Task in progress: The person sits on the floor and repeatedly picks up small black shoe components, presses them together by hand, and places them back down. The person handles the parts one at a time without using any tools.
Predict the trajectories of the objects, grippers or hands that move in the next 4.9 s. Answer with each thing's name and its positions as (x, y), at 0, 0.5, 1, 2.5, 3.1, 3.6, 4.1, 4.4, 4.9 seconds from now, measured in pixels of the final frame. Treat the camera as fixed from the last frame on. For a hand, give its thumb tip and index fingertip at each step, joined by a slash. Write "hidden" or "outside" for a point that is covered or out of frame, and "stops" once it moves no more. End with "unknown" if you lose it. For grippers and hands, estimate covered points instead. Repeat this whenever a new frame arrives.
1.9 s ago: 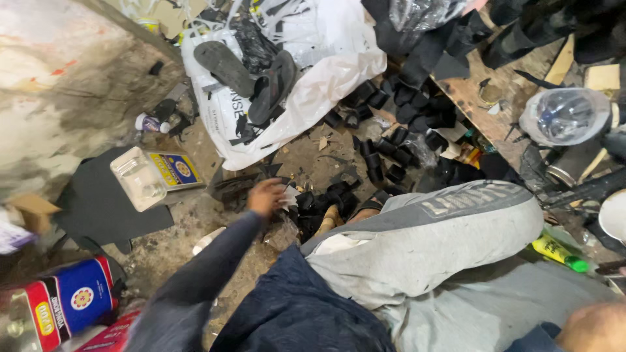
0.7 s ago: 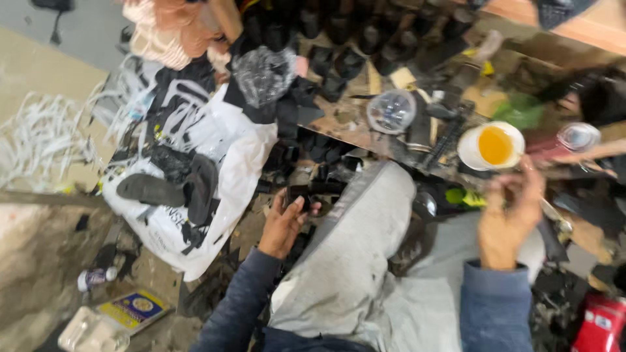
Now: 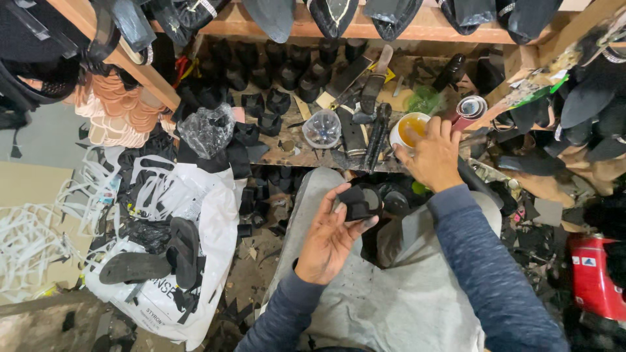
black block shoe heel: (360, 202) (355, 209) (353, 208) (346, 219) (332, 219) (333, 223) (326, 216) (329, 222) (331, 237)
left hand: (341, 213)/(347, 187) (347, 220)/(349, 191) (328, 209)/(347, 182) (327, 206)/(339, 193) (342, 242)/(324, 200) (322, 235)/(328, 194) (295, 222)/(330, 194) (297, 213)/(333, 200) (310, 209)/(337, 229)
right hand: (400, 147)/(410, 132) (414, 144)/(419, 142) (386, 257)/(359, 205) (348, 241)/(400, 178) (375, 265)/(350, 202) (359, 266)/(341, 206) (354, 269)/(335, 218) (348, 260)/(335, 214) (347, 260)/(326, 222)

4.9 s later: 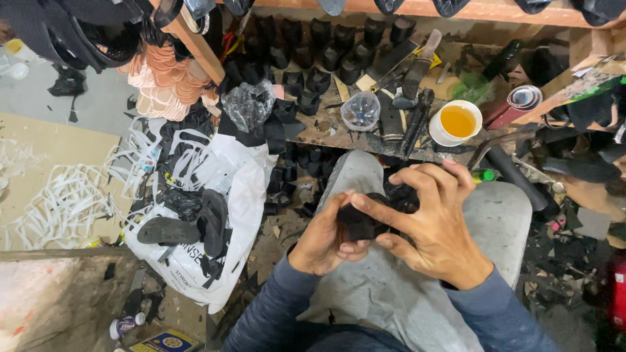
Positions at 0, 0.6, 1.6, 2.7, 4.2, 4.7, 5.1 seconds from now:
black block shoe heel: (363, 217) (353, 191) (306, 127) stops
black block shoe heel: hidden hidden hidden (321, 216) (394, 189) (388, 189) (381, 190)
left hand: (342, 190)/(367, 212) (326, 178)/(356, 182) (301, 172)/(282, 163) (307, 214)/(310, 206) (406, 218)/(382, 184) (393, 215)/(376, 179) (385, 212)/(378, 170)
right hand: (379, 239)/(360, 201) (379, 234)/(366, 194) (456, 156)/(465, 126) (448, 146)/(460, 116) (424, 224)/(414, 174) (417, 225)/(404, 175) (412, 227)/(399, 176)

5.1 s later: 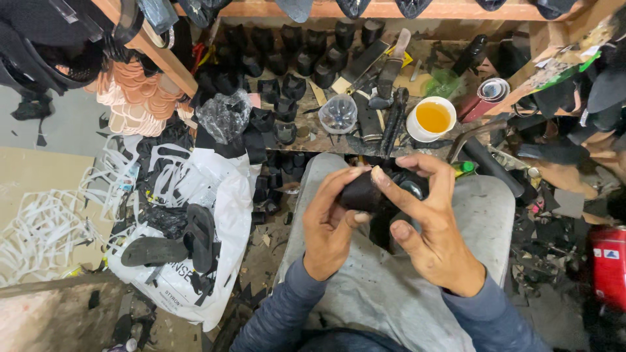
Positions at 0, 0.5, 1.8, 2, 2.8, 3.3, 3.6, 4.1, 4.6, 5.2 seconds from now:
black block shoe heel: (362, 193) (356, 194) (347, 195) (343, 187) (309, 147) (312, 138) stops
black block shoe heel: hidden hidden hidden hidden hidden hidden hidden (315, 229) (298, 219) (357, 197)
left hand: (368, 213)/(358, 172) (332, 187)/(360, 167) (333, 168)/(352, 186) (325, 164)/(350, 173) (322, 156)/(300, 141) (307, 189)/(291, 173) (304, 228)/(301, 219) (320, 226)/(312, 218) (309, 221)/(303, 196) (366, 211)/(356, 170)
right hand: (394, 226)/(379, 177) (381, 224)/(367, 177) (382, 240)/(351, 212) (380, 224)/(351, 188) (417, 161)/(397, 133) (461, 136)/(443, 112) (477, 112)/(464, 104) (442, 131)/(451, 101) (429, 141)/(447, 111) (420, 139)/(432, 124)

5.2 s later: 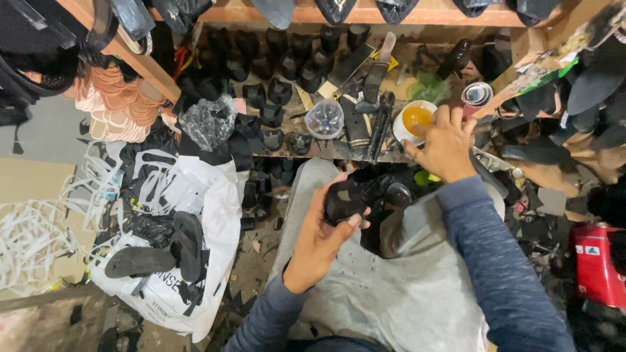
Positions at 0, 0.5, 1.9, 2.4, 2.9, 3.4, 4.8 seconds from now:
black block shoe heel: (345, 202) (340, 190) (348, 197) (340, 203) (341, 201) (340, 208) (264, 231)
left hand: (354, 216)/(343, 175) (354, 208)/(339, 167) (352, 214)/(338, 178) (324, 208)/(340, 174) (311, 181)/(348, 179) (322, 179)/(340, 200) (272, 229)/(262, 230)
right hand: (408, 142)/(418, 127) (429, 147)/(420, 138) (382, 228)/(356, 182) (377, 232)/(353, 186) (366, 242)/(343, 200) (363, 249)/(342, 204) (491, 127)/(480, 119)

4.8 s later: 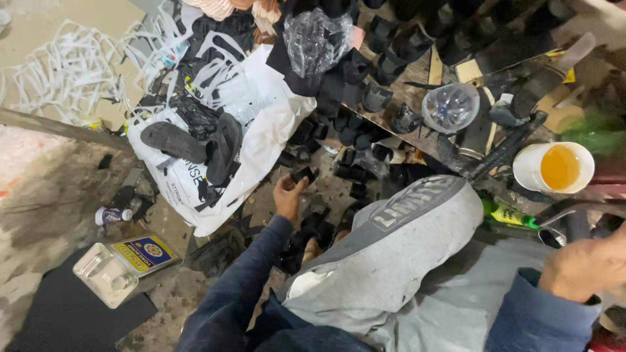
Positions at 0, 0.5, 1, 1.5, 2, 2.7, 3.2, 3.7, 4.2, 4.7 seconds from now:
black block shoe heel: (302, 176) (323, 162) (330, 154) stops
black block shoe heel: hidden hidden (343, 167) (333, 181) (364, 179) (471, 225) (464, 224) (450, 224) (443, 231) (438, 221)
left hand: (308, 176)/(297, 172) (329, 172)/(311, 159) (342, 178)/(343, 172) (331, 184)/(329, 173) (361, 200)/(359, 161) (457, 246)/(449, 207) (450, 247)/(445, 212) (440, 247)/(454, 192) (421, 229)/(459, 197) (406, 184)/(447, 194)
right hand: outside/(622, 196) outside outside (561, 190)/(620, 169) (510, 163)/(537, 152) (526, 321)/(507, 221) (493, 300)/(496, 213) (486, 308)/(483, 230) (484, 311)/(471, 228) (450, 295)/(444, 226)

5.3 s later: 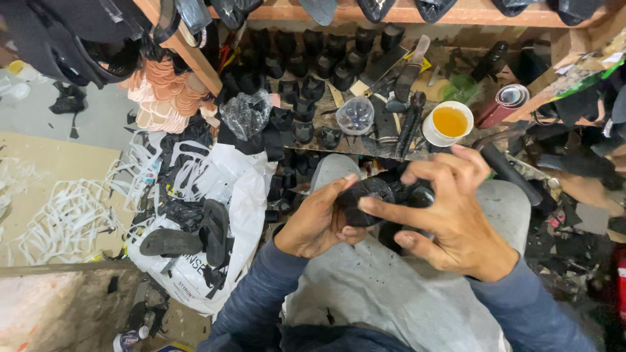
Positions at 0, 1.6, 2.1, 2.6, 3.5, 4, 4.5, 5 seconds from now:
black block shoe heel: (365, 202) (290, 227) (290, 224) (295, 218) stops
black block shoe heel: hidden (332, 205) (332, 205) (335, 210) (310, 182) (366, 177) (379, 175) (373, 179)
left hand: (347, 177)/(369, 198) (303, 229)/(293, 231) (302, 234)/(277, 237) (348, 231)/(345, 212) (296, 205)/(299, 185) (369, 207)/(345, 170) (379, 205)/(363, 166) (365, 200)/(366, 164)

